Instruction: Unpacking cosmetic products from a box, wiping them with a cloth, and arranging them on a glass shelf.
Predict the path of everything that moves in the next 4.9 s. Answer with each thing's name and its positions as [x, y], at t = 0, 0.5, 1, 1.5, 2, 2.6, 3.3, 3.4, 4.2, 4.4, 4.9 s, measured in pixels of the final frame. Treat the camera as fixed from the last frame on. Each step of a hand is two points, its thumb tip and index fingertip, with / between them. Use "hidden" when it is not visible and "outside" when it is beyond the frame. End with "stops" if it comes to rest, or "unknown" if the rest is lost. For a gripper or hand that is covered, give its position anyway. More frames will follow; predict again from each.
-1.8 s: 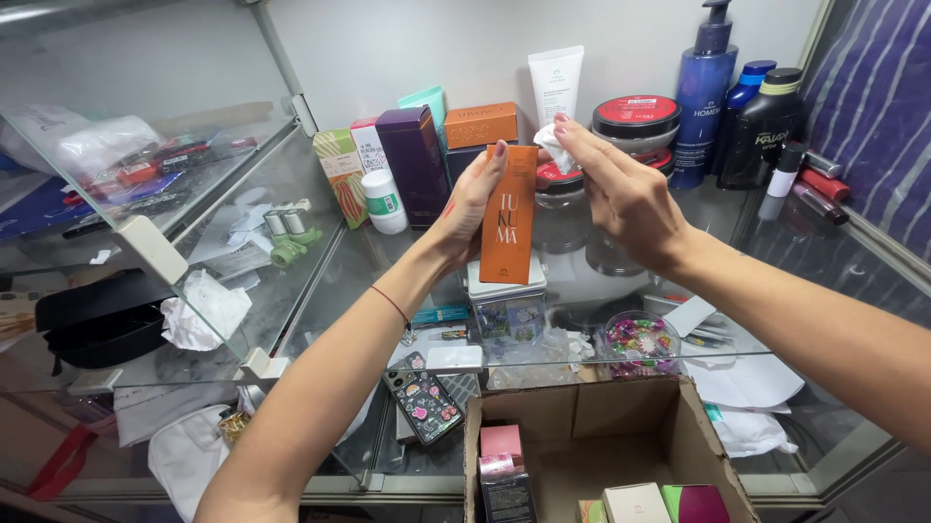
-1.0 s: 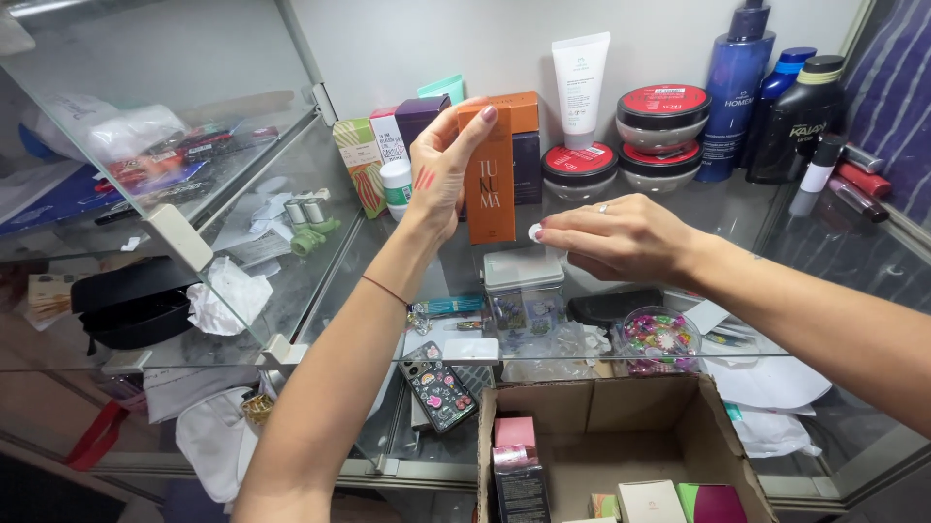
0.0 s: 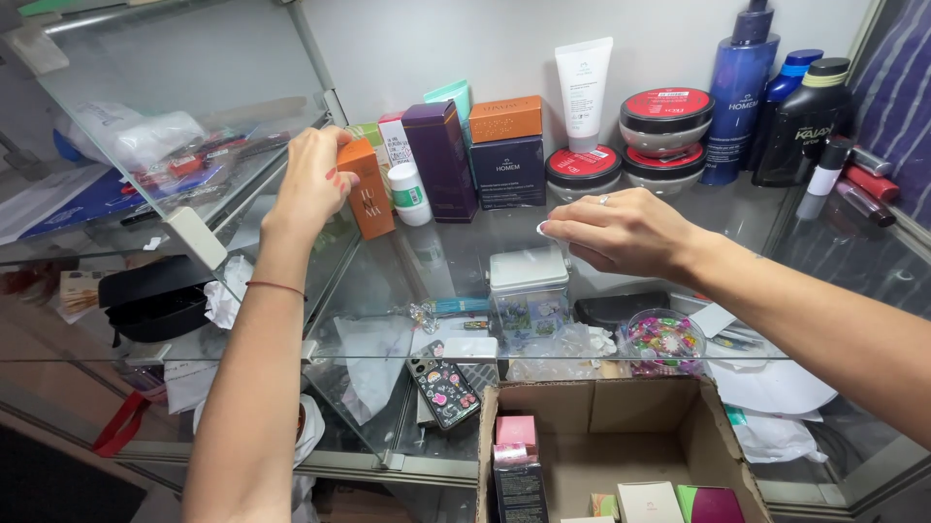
crumpled white wiping cloth: [541, 228] [542, 227] [544, 229] [546, 231] [547, 233] [547, 229] [550, 226] [550, 227] [601, 127] [570, 128] [535, 183]
dark grey Homem box: [519, 491] [519, 491] [519, 491] [519, 491] [519, 491] [519, 491] hidden hidden [539, 160] [549, 191] [548, 173]
left hand: [356, 180]/[348, 141] [342, 177]/[351, 140] [346, 184]/[352, 146] [338, 189]/[345, 147] [353, 185]/[353, 146] [600, 443]/[597, 430] [553, 519]/[546, 516] [548, 510]/[541, 507] [551, 144]/[543, 124] [533, 142]/[571, 142] [490, 140]/[555, 130]
right hand: [567, 234]/[550, 235] [569, 232]/[552, 234] [570, 232]/[552, 234] [570, 231]/[555, 234] [570, 233]/[557, 237] [568, 232]/[554, 228] [576, 228]/[556, 226] [574, 230]/[556, 226] [636, 144]/[602, 128] [588, 174]/[564, 152] [557, 209]/[531, 200]

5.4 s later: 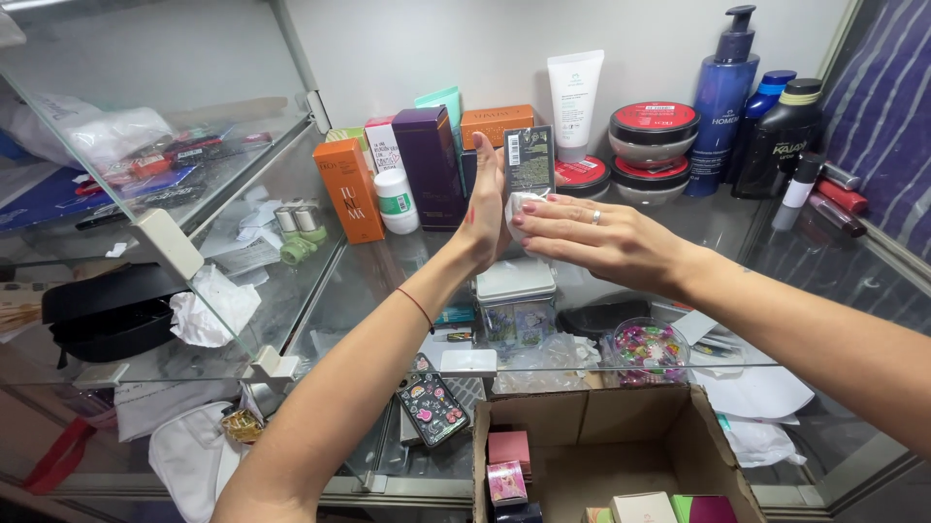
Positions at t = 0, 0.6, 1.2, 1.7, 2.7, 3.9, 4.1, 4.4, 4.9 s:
crumpled white wiping cloth: [519, 214] [532, 189] [529, 199] [547, 174] [519, 231] [540, 211] [540, 212] [558, 196] [598, 157]
dark grey Homem box: [529, 171] [555, 176] [539, 167] [538, 212] [535, 177] [527, 167] [551, 170] [555, 185] [567, 203]
left hand: [470, 134]/[535, 142] [519, 144]/[564, 174] [539, 140]/[550, 164] [538, 148]/[583, 181] [510, 135]/[555, 162] [523, 142]/[559, 167] [537, 148]/[567, 181] [550, 157]/[573, 191] [577, 187]/[582, 159]
right hand: [553, 246]/[524, 246] [557, 229]/[533, 207] [546, 235]/[525, 216] [560, 212]/[542, 185] [555, 261]/[524, 251] [568, 248]/[554, 245] [572, 245]/[555, 243] [585, 224]/[561, 218] [608, 153]/[593, 146]

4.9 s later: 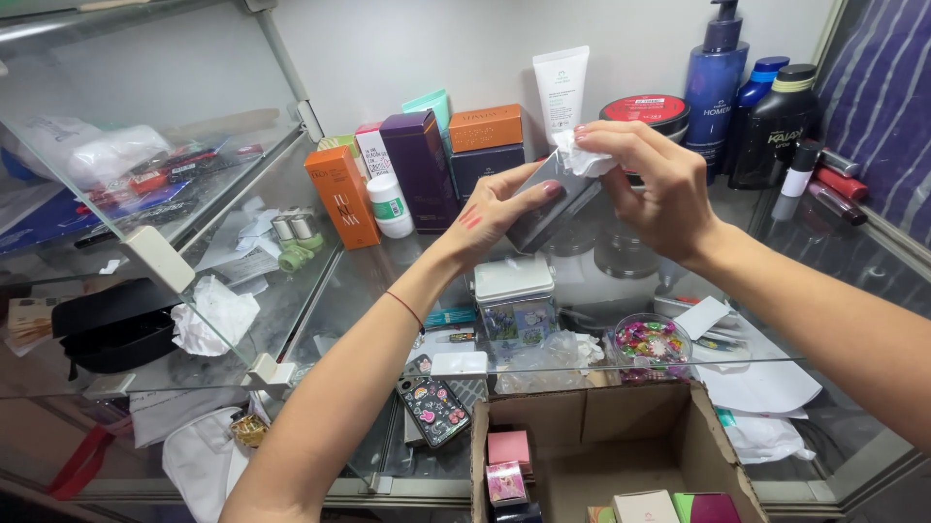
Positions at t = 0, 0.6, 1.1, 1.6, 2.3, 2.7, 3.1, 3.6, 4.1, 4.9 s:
crumpled white wiping cloth: [582, 154] [601, 163] [598, 170] [599, 171] [596, 176] [594, 180] [587, 192] [588, 192] [590, 189] [592, 186]
dark grey Homem box: [553, 202] [528, 174] [496, 179] [481, 198] [481, 197] [481, 199] [478, 196] [469, 186] stops
beige carton with shiny pink top: [505, 484] [505, 484] [505, 484] [505, 484] [505, 484] [505, 484] [505, 484] [519, 485] [530, 486] [551, 373]
left hand: [563, 185]/[569, 156] [543, 182]/[499, 134] [520, 192]/[471, 86] [487, 216]/[493, 155] [480, 205]/[489, 157] [480, 200]/[489, 160] [538, 182]/[543, 154] [543, 511]/[542, 496] [480, 497]/[530, 454] [517, 400]/[442, 295]
right hand: [592, 150]/[576, 143] [608, 155]/[584, 147] [610, 171]/[587, 156] [602, 169]/[581, 157] [599, 173]/[578, 165] [595, 176]/[577, 170] [585, 187]/[571, 177] [592, 187]/[579, 183] [596, 183]/[583, 180] [597, 181]/[584, 176]

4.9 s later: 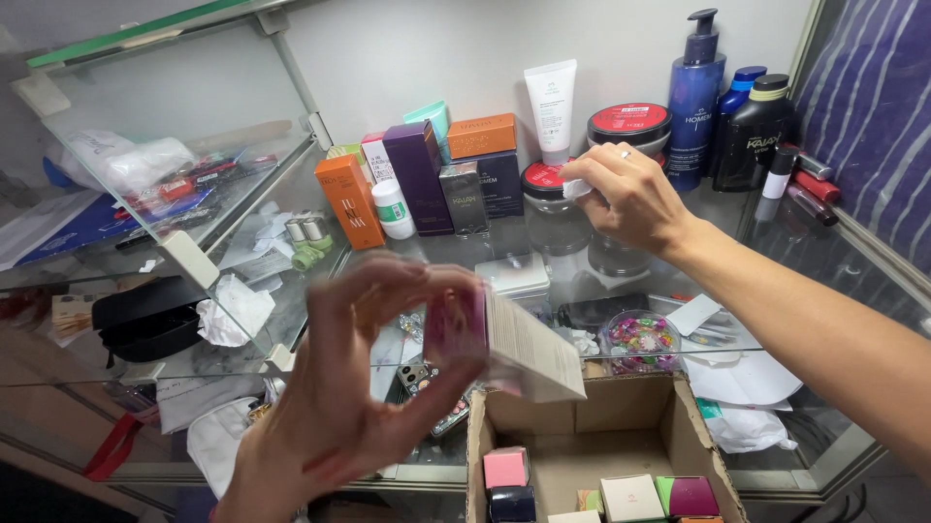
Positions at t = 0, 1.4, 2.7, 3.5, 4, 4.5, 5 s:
crumpled white wiping cloth: [576, 186] [588, 191] hidden [567, 217] [581, 202] [592, 191] hidden
beige carton with shiny pink top: [505, 343] [525, 209] [517, 203] [518, 205] [516, 209] [519, 205] [525, 203]
left hand: [481, 368]/[413, 278] [536, 213]/[513, 156] [531, 225]/[529, 180] [533, 224]/[530, 155] [526, 224]/[533, 176] [523, 222]/[528, 182] [531, 219]/[531, 179]
right hand: [581, 181]/[568, 177] [566, 186]/[590, 190] [552, 187]/[539, 172] [544, 193]/[537, 179] [543, 199]/[539, 177] [564, 175]/[559, 179] [550, 191]/[550, 185]

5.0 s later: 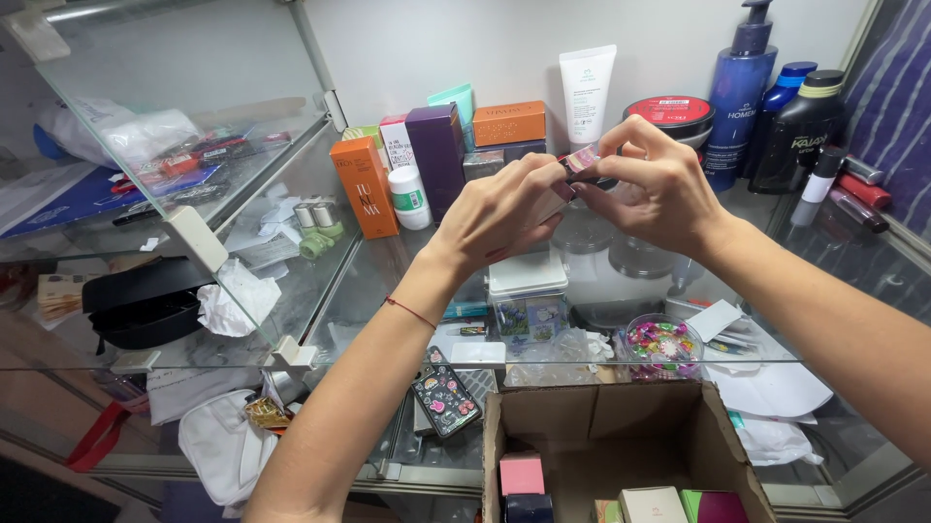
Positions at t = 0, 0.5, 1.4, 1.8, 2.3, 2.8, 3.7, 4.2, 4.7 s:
crumpled white wiping cloth: hidden hidden [671, 155] [643, 177] [635, 187] [623, 136] [556, 205] [593, 164] [590, 165]
beige carton with shiny pink top: [553, 198] [563, 199] [517, 180] [509, 183] [502, 165] stops
beige foundation dropper bottle: hidden hidden [634, 162] [614, 186] [607, 189] [586, 182] [580, 164] [569, 172] [565, 170]
left hand: [560, 215]/[566, 171] [559, 216]/[585, 174] [532, 176]/[493, 120] [538, 159]/[496, 112] [606, 234]/[583, 162] [590, 201]/[601, 162] [546, 185]/[568, 160] [578, 191]/[581, 167] [574, 186]/[574, 166]
right hand: [584, 186]/[585, 179] [584, 186]/[579, 178] [694, 79]/[674, 88] [650, 106]/[629, 123] [633, 122]/[611, 131] [635, 134]/[604, 110] [563, 226]/[543, 219] [598, 170]/[580, 175] [599, 169]/[580, 175]

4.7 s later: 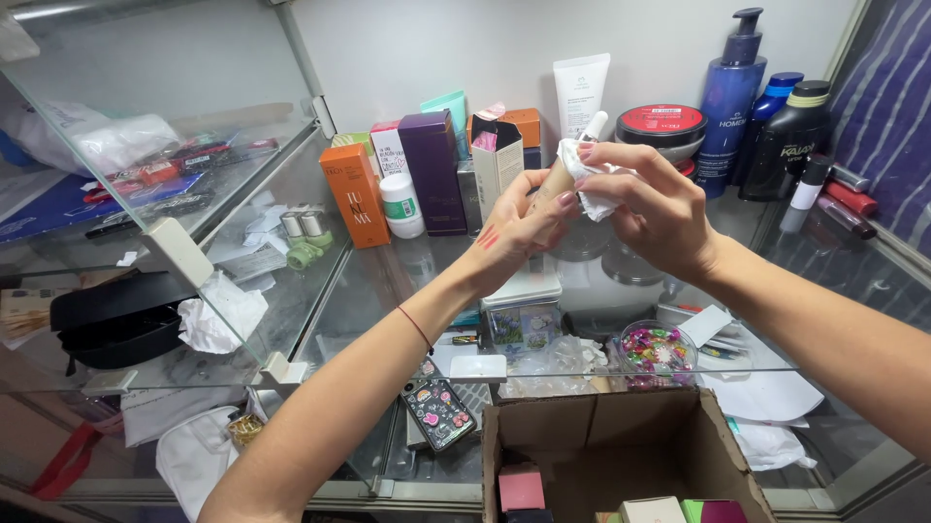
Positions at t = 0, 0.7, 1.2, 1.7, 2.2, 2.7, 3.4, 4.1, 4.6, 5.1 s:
crumpled white wiping cloth: [586, 176] [528, 210] [587, 186] [607, 155] [590, 167] [606, 214] [637, 177] [705, 128] [676, 153] [676, 163]
beige carton with shiny pink top: [499, 176] [499, 176] [499, 176] [499, 176] [499, 176] [499, 176] [499, 176] [511, 189] [543, 197] [538, 187]
beige foundation dropper bottle: [560, 180] [555, 173] [569, 206] [575, 198] [563, 193] [571, 200] [579, 204] [624, 144] [633, 124] [637, 137]
left hand: [570, 197]/[568, 175] [536, 165]/[569, 166] [584, 206]/[593, 189] [583, 220]/[582, 176] [586, 213]/[566, 169] [592, 219]/[581, 180] [596, 221]/[561, 145] [529, 170]/[500, 118] [563, 188]/[508, 119] [567, 201]/[525, 127]
right hand: [595, 179]/[577, 186] [565, 254]/[541, 252] [596, 179]/[575, 165] [635, 144]/[619, 161] [600, 157]/[584, 149] [578, 164]/[568, 166] [589, 166]/[587, 162] [684, 98]/[673, 101] [701, 96]/[693, 85] [714, 110]/[699, 95]

